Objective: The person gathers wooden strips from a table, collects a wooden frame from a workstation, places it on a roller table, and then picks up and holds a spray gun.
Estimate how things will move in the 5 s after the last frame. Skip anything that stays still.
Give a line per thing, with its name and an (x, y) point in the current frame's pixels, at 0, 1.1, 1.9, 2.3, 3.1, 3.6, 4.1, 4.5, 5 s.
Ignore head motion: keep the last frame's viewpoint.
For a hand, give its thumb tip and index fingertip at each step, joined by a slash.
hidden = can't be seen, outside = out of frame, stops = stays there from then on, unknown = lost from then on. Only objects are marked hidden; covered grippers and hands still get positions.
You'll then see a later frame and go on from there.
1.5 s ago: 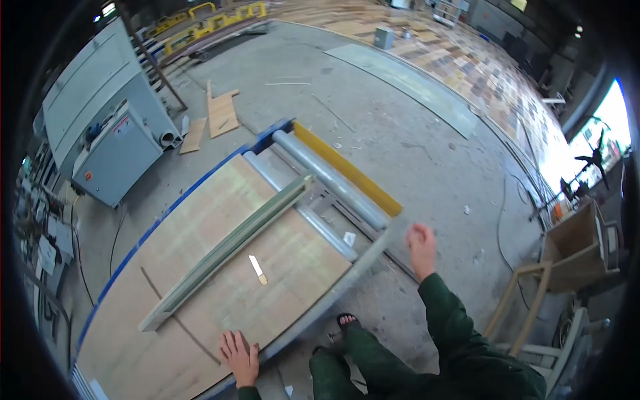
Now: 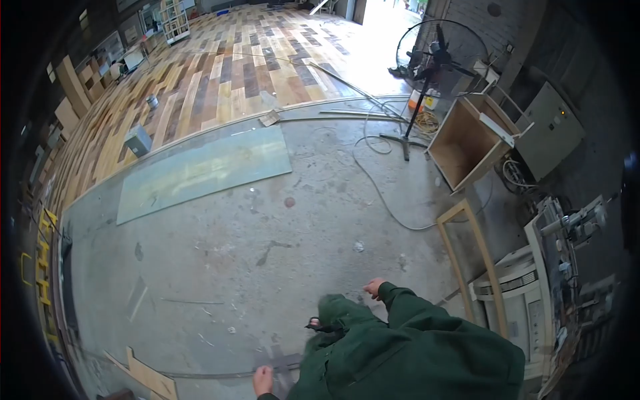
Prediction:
left hand: (269, 367)/(269, 371) (60, 189)/(65, 189) (46, 187)/(48, 188) (44, 168)/(44, 171) (37, 171)/(37, 172) (34, 170)/(35, 171) (29, 183)/(30, 182) (26, 188)/(27, 189) unknown
right hand: (362, 288)/(366, 291) (60, 188)/(61, 189) (45, 187)/(45, 189) (43, 172)/(43, 170) (36, 171)/(36, 171) (33, 170)/(34, 170) (29, 182)/(28, 183) (25, 188)/(25, 188) unknown

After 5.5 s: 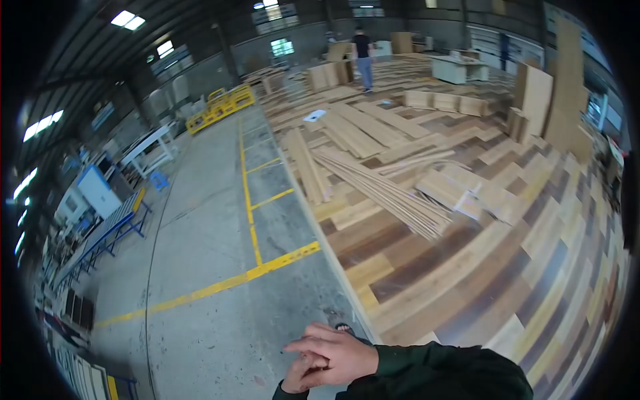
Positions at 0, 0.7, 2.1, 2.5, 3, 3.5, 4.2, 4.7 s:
left hand: (300, 361)/(320, 349) (201, 178)/(211, 182) (224, 100)/(227, 99) (229, 92)/(228, 92) (238, 84)/(238, 84) (243, 80)/(245, 80) (254, 72)/(254, 73) (255, 71)/(256, 71)
right hand: (304, 381)/(288, 350) (192, 176)/(190, 171) (224, 99)/(223, 98) (226, 92)/(226, 92) (236, 83)/(235, 82) (241, 79)/(240, 79) (253, 73)/(253, 72) (254, 72)/(253, 71)

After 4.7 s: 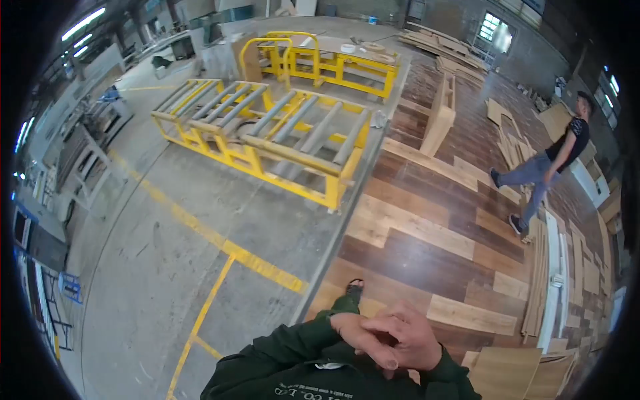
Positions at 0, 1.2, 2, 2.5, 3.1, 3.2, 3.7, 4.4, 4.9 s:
metal spray gun with paint cup: (357, 41) (357, 41) (357, 41) (357, 41) (357, 41) (357, 41) (354, 40) (374, 22) (385, 8)
left hand: (387, 368)/(390, 374) (431, 50)/(434, 52) (426, 27)/(426, 30) (417, 22)/(418, 26) (390, 25)/(390, 27) (379, 28)/(380, 30) (357, 40)/(358, 42) (373, 21)/(372, 21) (382, 11)/(381, 12)
right hand: (364, 348)/(367, 323) (426, 47)/(422, 42) (421, 27)/(419, 24) (413, 23)/(409, 21) (402, 21)/(398, 21) (398, 21)/(394, 21) (377, 18)/(374, 19) (373, 10)/(369, 9) (385, 8)/(381, 5)

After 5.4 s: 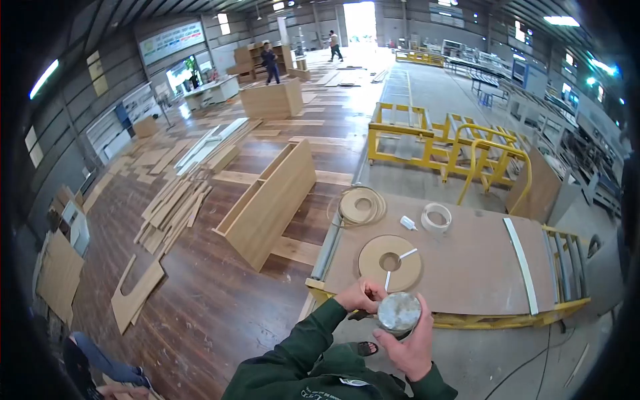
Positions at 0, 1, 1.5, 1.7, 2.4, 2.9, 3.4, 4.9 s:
metal spray gun with paint cup: (394, 312) (395, 315) (419, 354) (417, 384) outside hidden hidden (198, 327)
left hand: (376, 309)/(385, 303) (378, 306)/(381, 299) (391, 328)/(398, 328) (392, 353)/(399, 353) outside outside outside (203, 328)/(207, 323)
right hand: (381, 334)/(419, 298) (402, 331)/(434, 309) (425, 391)/(468, 377) outside outside unknown

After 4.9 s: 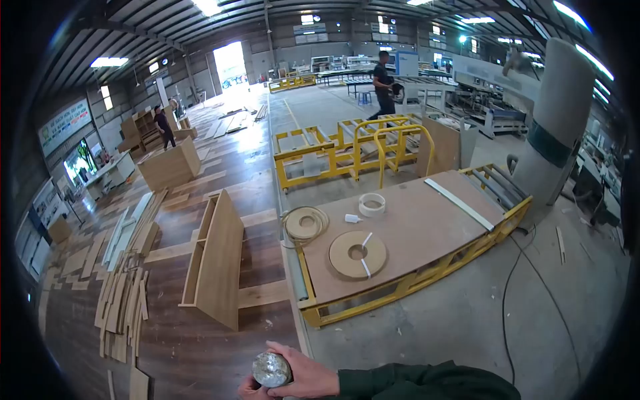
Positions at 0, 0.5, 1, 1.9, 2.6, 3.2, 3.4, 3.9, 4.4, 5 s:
metal spray gun with paint cup: (270, 372) (264, 276) (275, 246) (254, 245) (258, 244) (269, 242) (273, 241) (260, 240) (208, 233) (228, 184)
left hand: (266, 377)/(265, 371) (255, 293)/(250, 288) (263, 261)/(254, 250) (241, 264)/(241, 262) (248, 262)/(246, 259) (259, 260)/(256, 261) (261, 261)/(258, 262) (247, 258)/(247, 258) (198, 247)/(200, 244) (218, 190)/(218, 192)
right hand: (275, 390)/(272, 343) (257, 289)/(267, 283) (257, 259)/(256, 262) (257, 264)/(255, 259) (260, 260)/(261, 255) (273, 258)/(272, 252) (276, 258)/(274, 252) (259, 257)/(260, 252) (204, 246)/(208, 242) (224, 193)/(227, 190)

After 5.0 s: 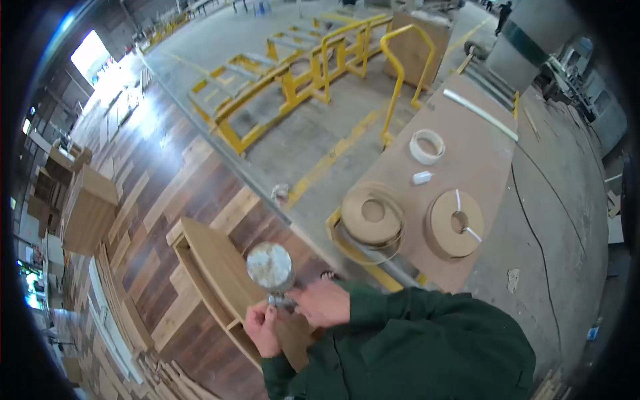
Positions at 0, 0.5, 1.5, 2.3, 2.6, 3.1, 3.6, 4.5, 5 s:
metal spray gun with paint cup: (273, 277) (179, 194) (157, 86) (139, 72) (129, 70) (123, 74) (117, 70) (129, 55) (133, 47)
left hand: (270, 308)/(269, 308) (178, 213)/(180, 211) (147, 95)/(150, 94) (134, 72)/(135, 65) (127, 71)/(126, 67) (117, 75)/(117, 72) (116, 71)/(114, 70) (128, 55)/(129, 53) (131, 47)/(134, 46)
right hand: (304, 311)/(295, 298) (197, 213)/(192, 204) (151, 93)/(153, 90) (141, 76)/(143, 76) (133, 71)/(132, 70) (127, 78)/(126, 78) (120, 72)/(118, 72) (131, 54)/(131, 54) (136, 46)/(136, 46)

